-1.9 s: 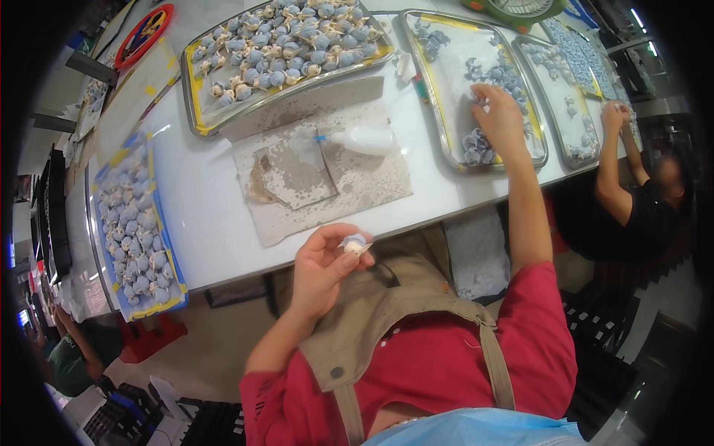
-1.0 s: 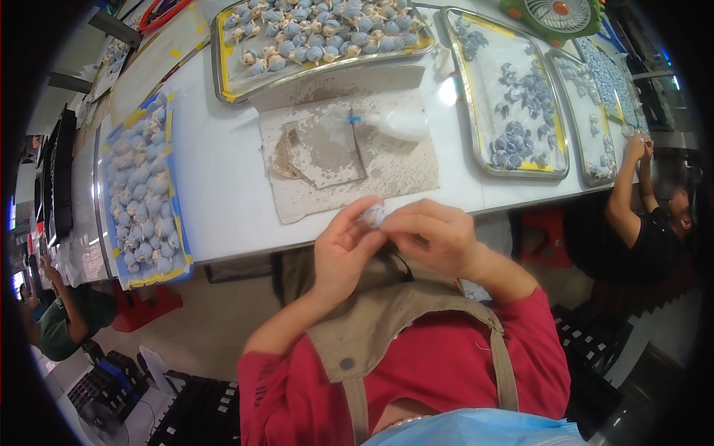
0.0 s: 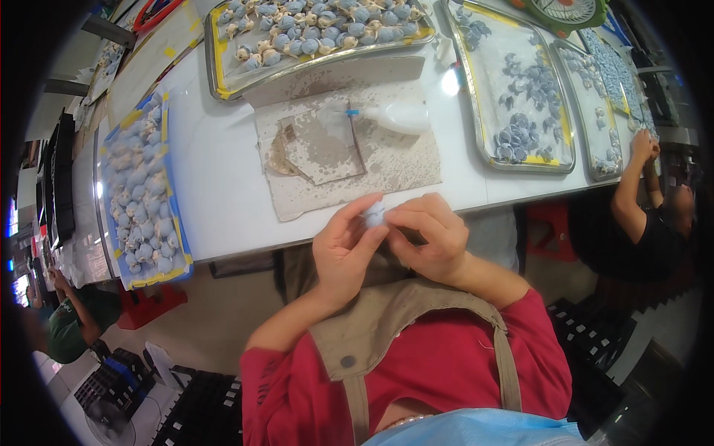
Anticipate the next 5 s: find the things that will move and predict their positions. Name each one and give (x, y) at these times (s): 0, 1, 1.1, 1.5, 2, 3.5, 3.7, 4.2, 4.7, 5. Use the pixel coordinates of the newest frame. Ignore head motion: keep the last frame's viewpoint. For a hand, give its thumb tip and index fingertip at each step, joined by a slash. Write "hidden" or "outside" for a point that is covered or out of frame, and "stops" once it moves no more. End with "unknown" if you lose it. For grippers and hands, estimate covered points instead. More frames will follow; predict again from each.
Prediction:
white glue bottle with blue nozzle: (399, 116) (399, 116) (399, 116) (399, 116) (399, 116) (399, 116) (403, 127) (444, 217) (436, 242) (441, 237)
small doll head with blue hair: (374, 214) (378, 220) (380, 225) (389, 244) (380, 235) hidden hidden hidden hidden hidden
small blue plastic hair piece: (376, 219) (379, 222) (380, 228) (389, 247) (380, 237) hidden hidden hidden hidden hidden
small doll head with blue hair: hidden hidden hidden hidden hidden (237, 58) (308, 178) (367, 225) stops
left hand: (384, 230)/(375, 195) (384, 235)/(379, 202) (384, 240)/(382, 203) (390, 259)/(393, 230) (378, 252)/(386, 220) (251, 63)/(245, 51) (315, 180)/(313, 157) (376, 240)/(368, 210) stops
right hand: (395, 227)/(394, 215) (396, 230)/(401, 207) (394, 229)/(394, 189) (390, 258)/(368, 220) (384, 255)/(368, 212) (422, 123)/(427, 101) (408, 139)/(415, 114) (439, 220)/(457, 194) (421, 246)/(447, 218) (429, 239)/(451, 216)

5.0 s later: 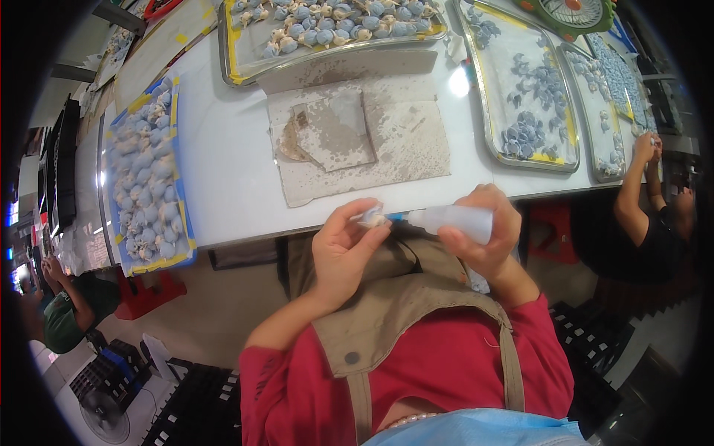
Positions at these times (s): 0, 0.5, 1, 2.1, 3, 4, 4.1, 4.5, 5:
white glue bottle with blue nozzle: (454, 221) (452, 215) (408, 125) (411, 118) stops
small doll head with blue hair: (373, 216) (372, 215) (372, 228) (393, 213) (386, 220) (397, 238) (396, 238) (391, 234) (325, 228)
small blue plastic hair piece: hidden hidden hidden (399, 223) (387, 224) (397, 241) (396, 242) (391, 237) (326, 230)
left hand: (382, 232)/(373, 201) (377, 228)/(369, 200) (364, 240)/(369, 207) (397, 236)/(392, 196) (388, 233)/(386, 208) (397, 252)/(401, 225) (396, 253)/(400, 226) (387, 249)/(395, 222) (321, 243)/(312, 220)
right hand: (439, 228)/(460, 205) (434, 221)/(458, 199) (425, 123)/(429, 115) (409, 232)/(413, 216) (401, 231)/(404, 224) (401, 251)/(385, 216) (401, 252)/(385, 217) (394, 247)/(381, 211) (378, 232)/(364, 193)

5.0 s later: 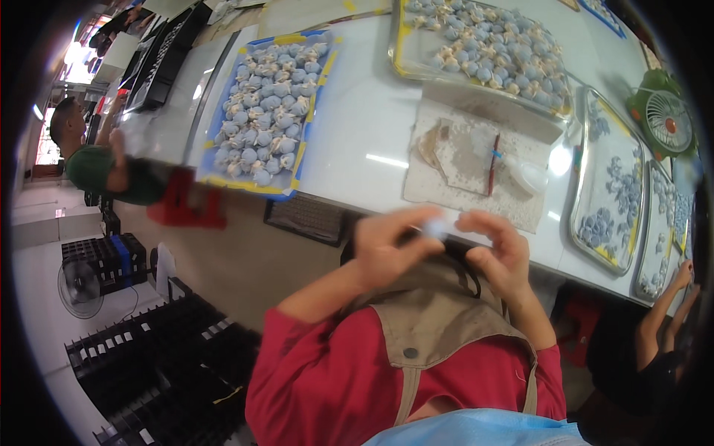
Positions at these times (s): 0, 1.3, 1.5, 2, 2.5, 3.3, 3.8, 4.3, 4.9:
white glue bottle with blue nozzle: (524, 176) (524, 176) (522, 181) (539, 267) (529, 267) (532, 262) (525, 183) (528, 176) (528, 176)
small doll head with blue hair: hidden (454, 146) (465, 231) (469, 232) (466, 236) (468, 235) (468, 242) (481, 248) (494, 231)
small blue plastic hair piece: hidden hidden hidden hidden hidden hidden hidden (610, 211) (504, 245)
left hand: (424, 238)/(427, 216) (444, 144)/(449, 126) (460, 223)/(468, 211) (472, 248)/(476, 218) (470, 252)/(476, 224) (470, 248)/(471, 222) (462, 243)/(475, 227) (476, 251)/(485, 235) (494, 255)/(500, 219)
right hand: (474, 251)/(477, 215) (534, 186)/(546, 167) (522, 196)/(535, 179) (527, 270)/(548, 256) (513, 268)/(538, 257) (515, 262)/(539, 255) (528, 186)/(536, 181) (607, 209)/(609, 202) (519, 251)/(519, 240)

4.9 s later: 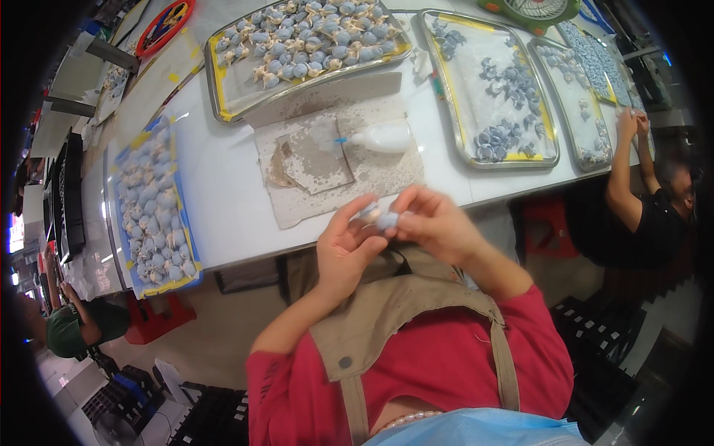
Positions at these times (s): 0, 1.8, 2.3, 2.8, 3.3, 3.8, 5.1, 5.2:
white glue bottle with blue nozzle: (384, 137) (384, 137) (384, 137) (384, 137) (384, 137) (399, 159) (414, 216) (413, 216)
small doll head with blue hair: (371, 214) (375, 250) (370, 241) hidden hidden hidden hidden hidden
small blue plastic hair piece: (387, 222) (375, 253) (371, 243) hidden hidden hidden hidden hidden
small doll head with blue hair: hidden hidden hidden hidden hidden (316, 206) (349, 226) (349, 226)
left hand: (383, 236)/(372, 198) (377, 265)/(374, 238) (370, 256)/(366, 234) (159, 234)/(150, 230) (260, 76)/(260, 59) (294, 199)/(312, 179) (357, 239)/(347, 212) (357, 239)/(348, 213)
right hand: (405, 219)/(400, 208) (379, 261)/(355, 228) (371, 251)/(349, 225) (390, 155)/(386, 140) (397, 142)/(401, 118) (397, 170)/(405, 152) (401, 229)/(420, 201) (400, 228)/(419, 201)

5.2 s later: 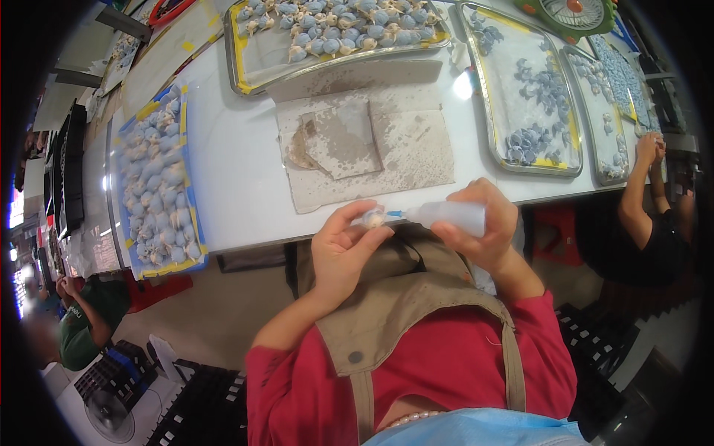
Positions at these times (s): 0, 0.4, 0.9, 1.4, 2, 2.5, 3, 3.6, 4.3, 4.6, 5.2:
white glue bottle with blue nozzle: (450, 216) (454, 195) (424, 123) stops
small doll head with blue hair: (374, 217) (367, 216) (385, 218) (394, 219) (388, 216) (389, 219) (390, 222) (399, 238) (377, 242) (367, 256) hidden
small blue plastic hair piece: hidden hidden hidden hidden (393, 223) (390, 223) (389, 224) (398, 241) (376, 245) (366, 258) hidden
left hand: (381, 232)/(373, 203) (370, 227)/(364, 201) (376, 222)/(384, 203) (391, 228)/(391, 202) (392, 233)/(386, 198) (394, 233)/(389, 205) (394, 234)/(391, 203) (395, 253)/(397, 228) (371, 259)/(378, 228) (365, 270)/(369, 242) (152, 209)/(140, 205)
right hand: (431, 226)/(454, 200) (440, 197)/(457, 179) (483, 129)/(486, 124) (519, 91)/(514, 77) (411, 226)/(412, 216) (409, 234)/(408, 221) (408, 230)/(408, 210) (404, 252)/(383, 220) (388, 256)/(365, 217) (377, 263)/(356, 230) (433, 154)/(426, 144)

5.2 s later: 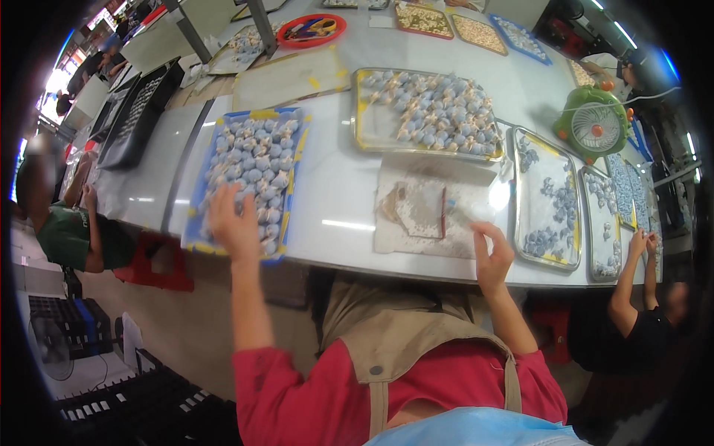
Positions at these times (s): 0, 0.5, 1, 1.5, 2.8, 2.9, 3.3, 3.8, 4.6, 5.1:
white glue bottle with blue nozzle: (473, 216) (473, 216) (477, 222) (498, 255) (495, 255) (497, 253) (465, 218) (472, 208) stops
small doll head with blue hair: hidden hidden (418, 232) (432, 250) (434, 255) (432, 254) (441, 257) (451, 261) (442, 255) (446, 256)
small blue plastic hair piece: hidden hidden hidden hidden hidden hidden hidden (548, 188) (448, 259) (447, 259)
left hand: (247, 194)/(238, 184) (404, 136)/(400, 124) (430, 235)/(429, 221) (435, 261)/(435, 240) (438, 261)/(433, 246) (435, 260)/(431, 245) (431, 257)/(441, 246) (447, 263)/(450, 250) (445, 269)/(447, 244) (445, 269)/(448, 249)
right hand: (479, 234)/(477, 226) (487, 229)/(488, 221) (470, 232)/(480, 217) (487, 265)/(501, 248) (481, 263)/(496, 251) (485, 257)/(498, 247) (482, 219)/(484, 216) (547, 192)/(547, 185) (455, 269)/(457, 254) (458, 271)/(462, 261)

